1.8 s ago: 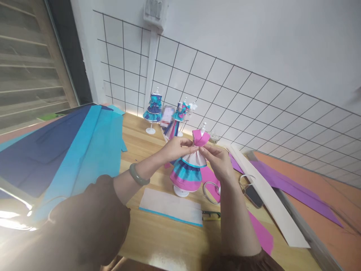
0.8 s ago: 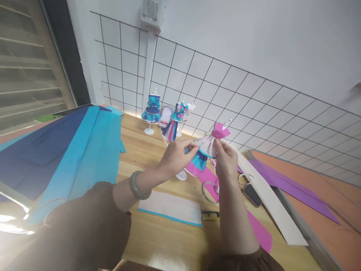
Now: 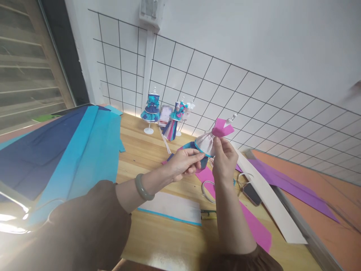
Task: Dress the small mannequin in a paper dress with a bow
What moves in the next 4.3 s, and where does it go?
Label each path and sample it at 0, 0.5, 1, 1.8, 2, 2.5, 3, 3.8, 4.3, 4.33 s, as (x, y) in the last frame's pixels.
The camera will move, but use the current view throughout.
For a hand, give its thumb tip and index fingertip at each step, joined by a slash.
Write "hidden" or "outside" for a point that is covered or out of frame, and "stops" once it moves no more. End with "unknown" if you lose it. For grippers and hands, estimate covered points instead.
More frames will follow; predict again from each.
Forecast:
small mannequin in pink and blue tiered paper dress: (205, 147) (210, 148) (201, 156) (201, 152) (202, 152) (198, 153) (197, 153) (190, 149) (185, 143) (185, 143)
left hand: (207, 154)/(202, 159) (202, 147)/(201, 149) (198, 150)/(195, 159) (196, 145)/(201, 145) (191, 140)/(194, 140) (192, 143)/(191, 144) (191, 143)/(186, 152) (193, 148)/(194, 145) (188, 139)/(188, 138) (187, 138)/(188, 138)
right hand: (218, 139)/(212, 138) (229, 138)/(221, 139) (214, 138)/(208, 141) (215, 138)/(210, 139) (215, 137)/(210, 137) (207, 138)/(202, 140) (209, 139)/(207, 140) (205, 140)/(199, 139) (210, 139)/(207, 136) (210, 139)/(207, 136)

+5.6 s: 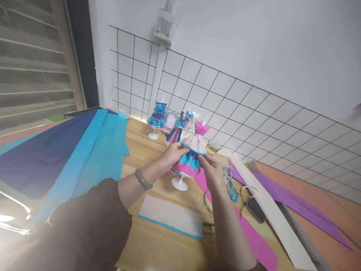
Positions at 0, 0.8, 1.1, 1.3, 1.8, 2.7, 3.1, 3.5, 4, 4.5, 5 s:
small mannequin in pink and blue tiered paper dress: (192, 154) (191, 153) (191, 154) (192, 154) (197, 165) (197, 168) (195, 168) (193, 167) (191, 164) (192, 167) (192, 167)
left hand: (195, 148)/(194, 145) (195, 148)/(194, 145) (195, 149)/(194, 147) (195, 151)/(194, 147) (202, 165)/(202, 160) (186, 170)/(195, 164) (198, 165)/(200, 144) (206, 159)/(206, 147) (202, 153)/(201, 143) (205, 158)/(204, 147) (206, 158)/(204, 148)
right hand: (200, 155)/(196, 150) (200, 155)/(196, 148) (199, 155)/(195, 150) (199, 157)/(196, 151) (222, 151)/(226, 142) (208, 155)/(219, 141) (203, 156)/(214, 140) (199, 161)/(211, 139) (236, 163)/(235, 159) (233, 180)/(231, 180) (232, 176)/(233, 178)

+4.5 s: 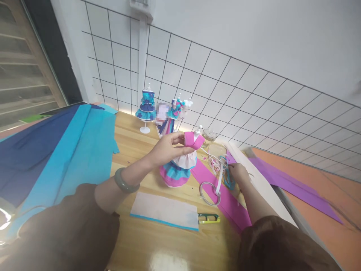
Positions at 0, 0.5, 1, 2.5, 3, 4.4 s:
left hand: (195, 151)/(194, 138) (195, 151)/(194, 139) (195, 151)/(194, 140) (194, 155)/(198, 140) (195, 156)/(200, 142) (193, 152)/(195, 143)
right hand: (230, 168)/(227, 168) (228, 164)/(229, 166) (235, 168)/(234, 169) (204, 146)/(204, 142) (205, 149)/(205, 144) (201, 150)/(198, 139)

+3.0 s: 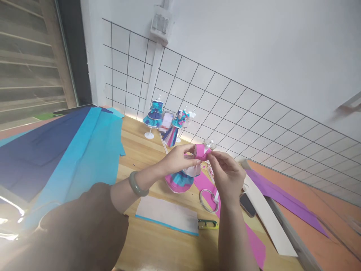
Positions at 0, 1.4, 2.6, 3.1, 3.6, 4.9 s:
right hand: (211, 157)/(211, 153) (207, 158)/(205, 148) (207, 159)/(204, 147) (209, 158)/(206, 148) (205, 158)/(204, 150) (209, 157)/(206, 148)

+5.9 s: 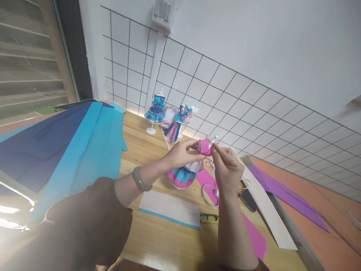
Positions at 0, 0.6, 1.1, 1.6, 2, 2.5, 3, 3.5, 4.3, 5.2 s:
small mannequin in pink and blue tiered paper dress: (190, 166) (187, 159) (182, 153) (182, 154) (182, 152) (181, 150) (180, 156) (188, 167) (191, 165) (192, 163)
left hand: (206, 157)/(208, 149) (200, 147)/(201, 138) (195, 137)/(193, 126) (194, 140)/(192, 128) (193, 139)/(190, 126) (190, 135)/(187, 123) (193, 138)/(188, 125) (202, 149)/(200, 136) (201, 153)/(200, 147) (203, 154)/(200, 148)
right hand: (214, 151)/(214, 144) (231, 146)/(227, 158) (232, 157)/(231, 156) (218, 161)/(215, 159) (219, 161)/(216, 158) (214, 149)/(212, 159) (204, 148)/(203, 142) (200, 151)/(202, 139) (203, 152)/(208, 139) (204, 154)/(209, 135)

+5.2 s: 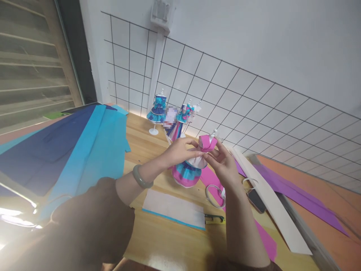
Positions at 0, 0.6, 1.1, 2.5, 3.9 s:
small mannequin in pink and blue tiered paper dress: (194, 163) (194, 164) (207, 166) (194, 160) (216, 157)
left hand: (205, 153)/(203, 148) (203, 154)/(202, 150) (198, 152)/(204, 145) (190, 136)/(192, 126) (179, 156)/(176, 157)
right hand: (206, 154)/(211, 134) (205, 155)/(208, 137) (220, 146)/(221, 142) (204, 151)/(216, 136) (232, 146)/(242, 138)

